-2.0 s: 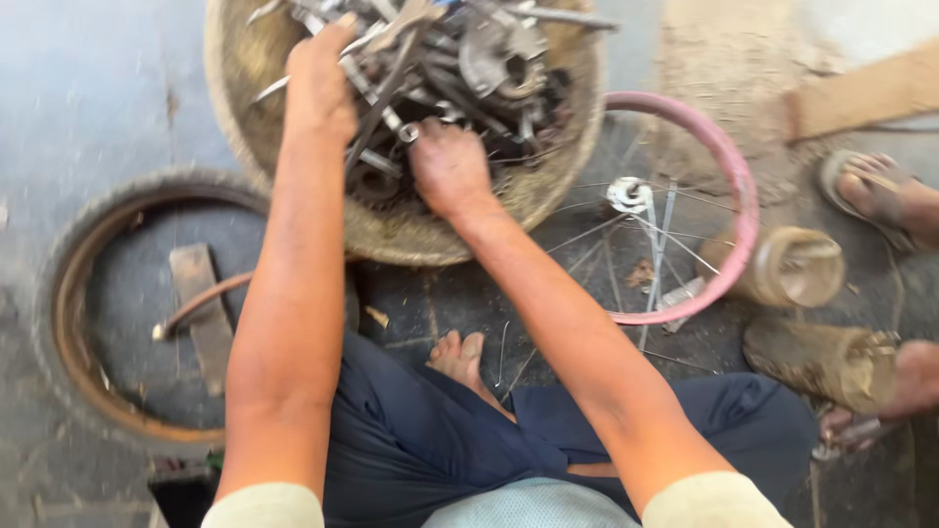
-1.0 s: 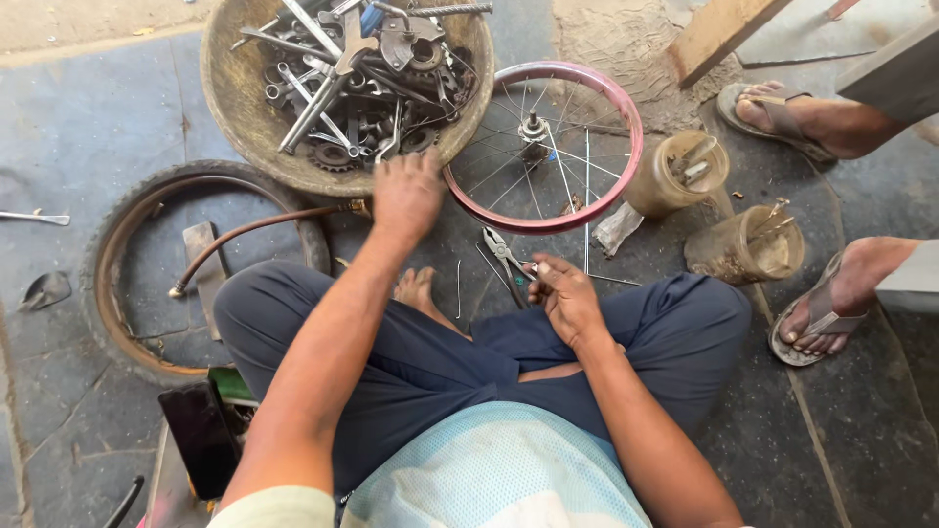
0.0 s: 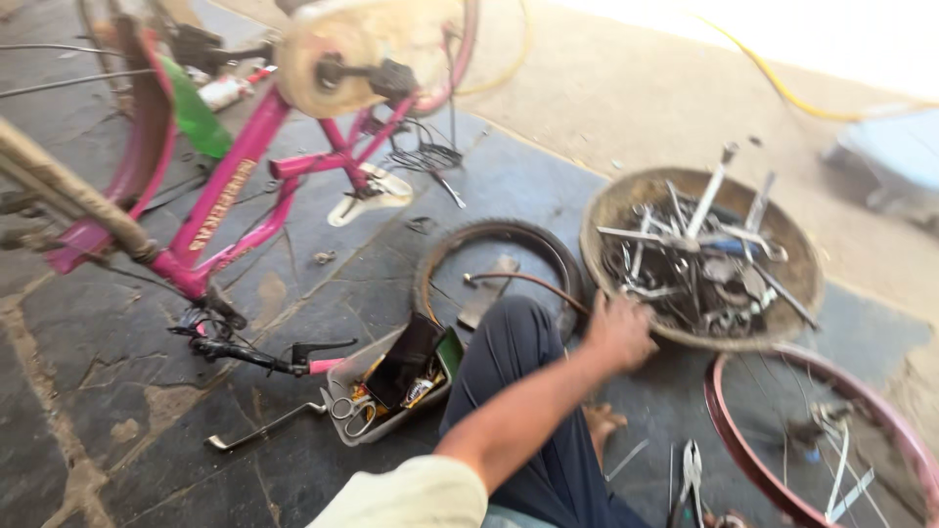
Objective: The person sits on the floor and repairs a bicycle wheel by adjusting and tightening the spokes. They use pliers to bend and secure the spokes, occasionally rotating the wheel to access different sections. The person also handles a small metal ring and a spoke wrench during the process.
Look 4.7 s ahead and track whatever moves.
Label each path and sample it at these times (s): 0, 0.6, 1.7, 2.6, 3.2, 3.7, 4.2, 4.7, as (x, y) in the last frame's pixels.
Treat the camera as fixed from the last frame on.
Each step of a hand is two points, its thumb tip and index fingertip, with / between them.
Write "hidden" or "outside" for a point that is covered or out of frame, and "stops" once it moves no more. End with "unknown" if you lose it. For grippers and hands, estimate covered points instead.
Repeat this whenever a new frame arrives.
pink spoked bicycle wheel: (825, 440) (814, 445) (777, 465) (777, 468) (778, 477) stops
round metal spoke wrench: hidden hidden (729, 525) (713, 527) outside outside outside outside
wide round tool basin: (701, 257) (656, 320) stops
left hand: (658, 347)/(648, 308) (747, 411)/(740, 412) (693, 415)/(677, 396) (689, 414)/(672, 395) (702, 415)/(687, 392) stops
right hand: (728, 474)/(715, 466) outside (727, 514)/(723, 508) (712, 522)/(707, 503) (704, 487)/(697, 504) outside/(716, 523) outside/(722, 511) outside/(724, 518)

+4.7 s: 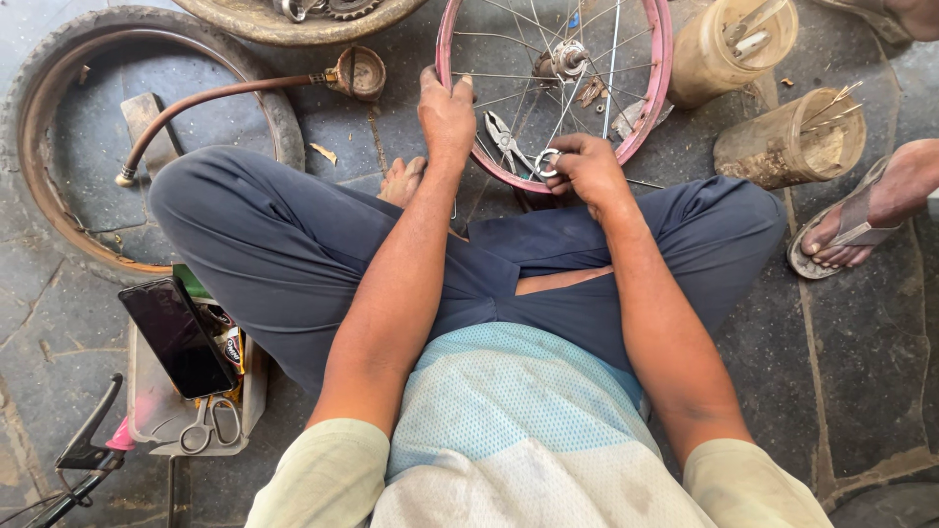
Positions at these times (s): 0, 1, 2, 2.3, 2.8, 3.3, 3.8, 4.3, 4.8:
pink spoked bicycle wheel: (553, 70) (551, 75) (548, 64) (549, 60) (544, 61) stops
round metal spoke wrench: (547, 163) (530, 167) (539, 165) (561, 154) (602, 132) (563, 148) hidden hidden hidden
left hand: (466, 70)/(442, 57) (464, 70)/(443, 58) (457, 74)/(434, 64) (458, 74)/(432, 62) (455, 61)/(427, 45) (456, 58)/(438, 48) (456, 60)/(429, 44) (531, 101)/(519, 57) (541, 119)/(536, 86)
right hand: (548, 153)/(543, 139) (526, 163)/(527, 143) (538, 155)/(531, 139) (511, 148)/(513, 148) (610, 121)/(604, 104) (573, 136)/(566, 129) (550, 150)/(568, 139) (527, 144)/(533, 142) (534, 140)/(546, 134)

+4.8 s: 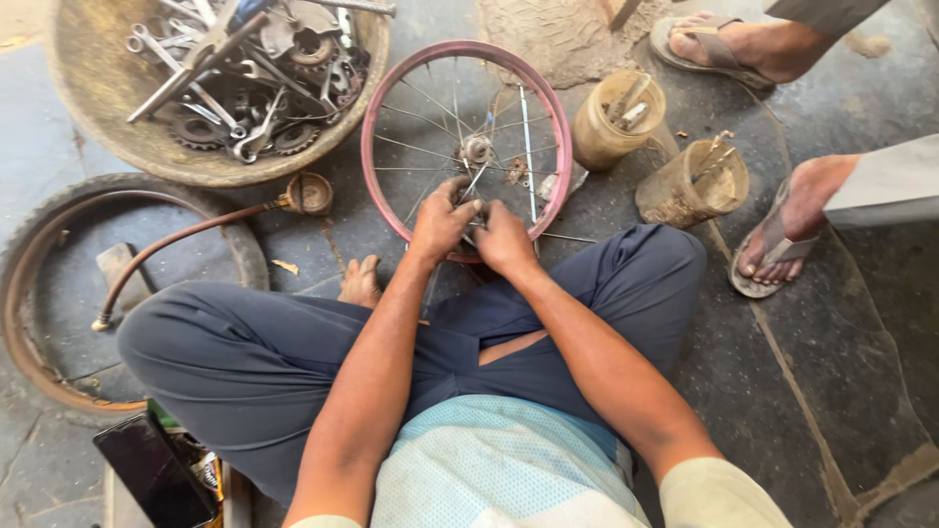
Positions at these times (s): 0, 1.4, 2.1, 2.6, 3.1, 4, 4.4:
left hand: (476, 202)/(468, 175) (472, 200)/(473, 185) stops
right hand: (474, 221)/(484, 213) (482, 232)/(480, 231) (473, 234)/(479, 233) (493, 233)/(481, 227) (493, 234)/(495, 221) (490, 237)/(480, 231) (472, 242)/(473, 234)

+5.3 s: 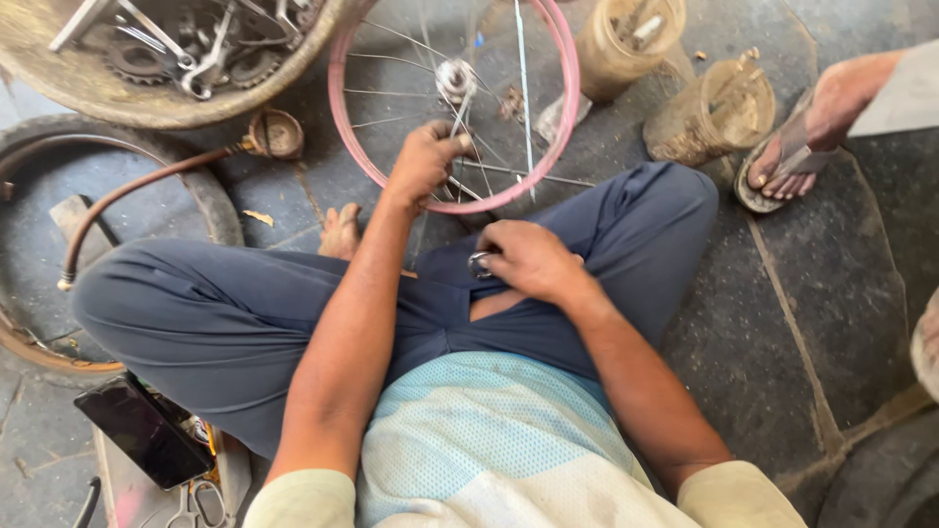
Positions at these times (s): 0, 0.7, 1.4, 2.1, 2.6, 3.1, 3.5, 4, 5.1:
pink spoked bicycle wheel: (453, 91) (437, 106) (437, 102) (432, 97) (439, 87) (440, 87) (434, 94) (432, 109) (436, 106)
round metal spoke wrench: (480, 264) (525, 188) hidden hidden hidden hidden hidden hidden hidden
left hand: (466, 139)/(470, 139) (464, 134)/(462, 142) (507, 155)/(511, 144) (498, 157)/(512, 148) (499, 148)/(518, 135) (504, 147)/(517, 134) (498, 149)/(515, 140) (510, 155)/(524, 142) (516, 149)/(524, 140)
right hand: (482, 257)/(486, 245) (511, 184)/(517, 178) (525, 153)/(528, 146) (517, 161)/(526, 153) (524, 156)/(530, 146) (523, 154)/(532, 145) (523, 160)/(531, 150) (524, 161)/(528, 151) (530, 158)/(537, 144)

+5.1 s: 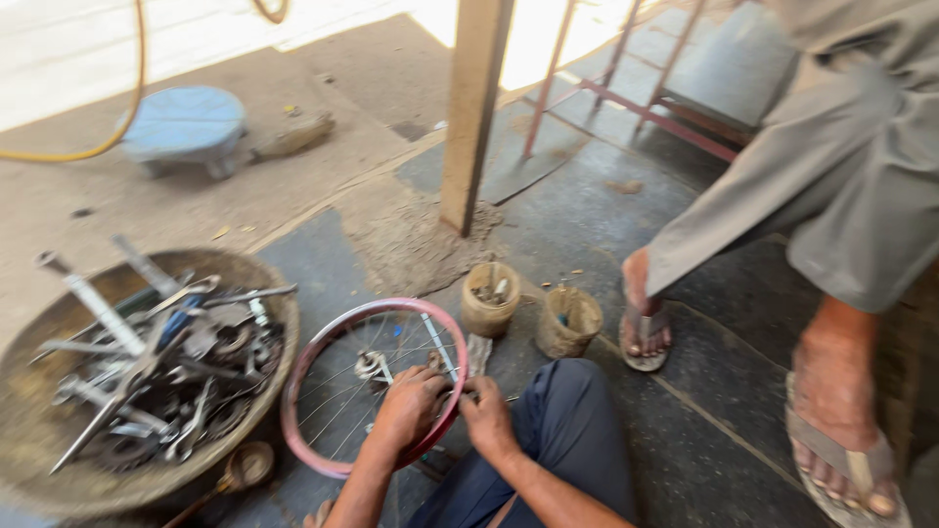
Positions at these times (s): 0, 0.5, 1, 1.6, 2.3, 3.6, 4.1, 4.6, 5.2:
right hand: (463, 396)/(464, 383) (462, 398)/(461, 390) (464, 396)/(466, 387) (466, 401)/(470, 398) (465, 400)/(468, 393) (471, 403)/(469, 393) (468, 405)/(471, 390) (469, 404)/(469, 393) (486, 391)/(487, 389)

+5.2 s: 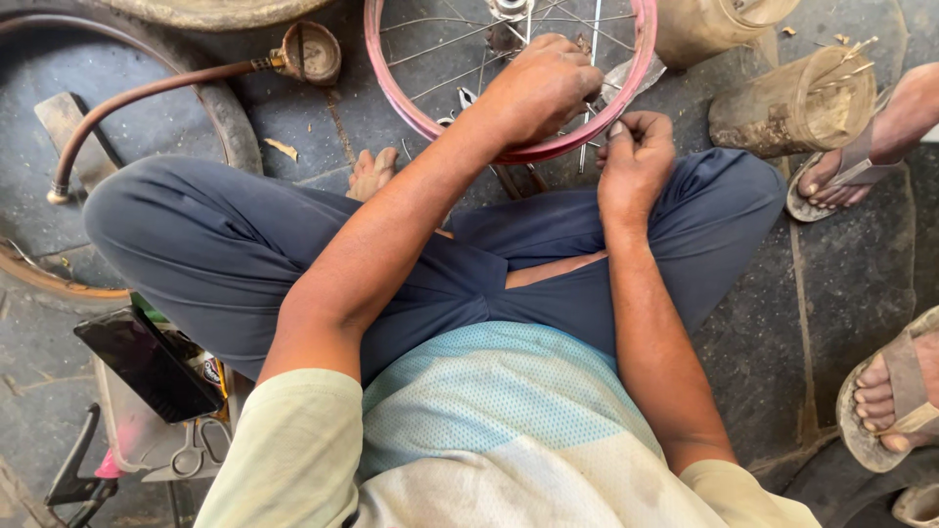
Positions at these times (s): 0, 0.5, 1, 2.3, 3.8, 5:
pink spoked bicycle wheel: (511, 29) (518, 30) (518, 30) (518, 30) (518, 30) outside
small plastic packet: (631, 81) (631, 81) (624, 73) (605, 192) (600, 195) (561, 147)
tiny metal spoke nipple: hidden hidden hidden hidden (641, 102) (590, 69)
left hand: (582, 101)/(582, 95) (509, 66)/(509, 39) (471, 128)/(474, 103) (600, 185)/(591, 177) (576, 187)/(588, 160) (528, 107)/(541, 60)
right hand: (620, 125)/(622, 123) (692, 104)/(696, 90) (627, 65)/(639, 66) (626, 190)/(629, 171) (643, 107)/(648, 100) (597, 83)/(598, 73)

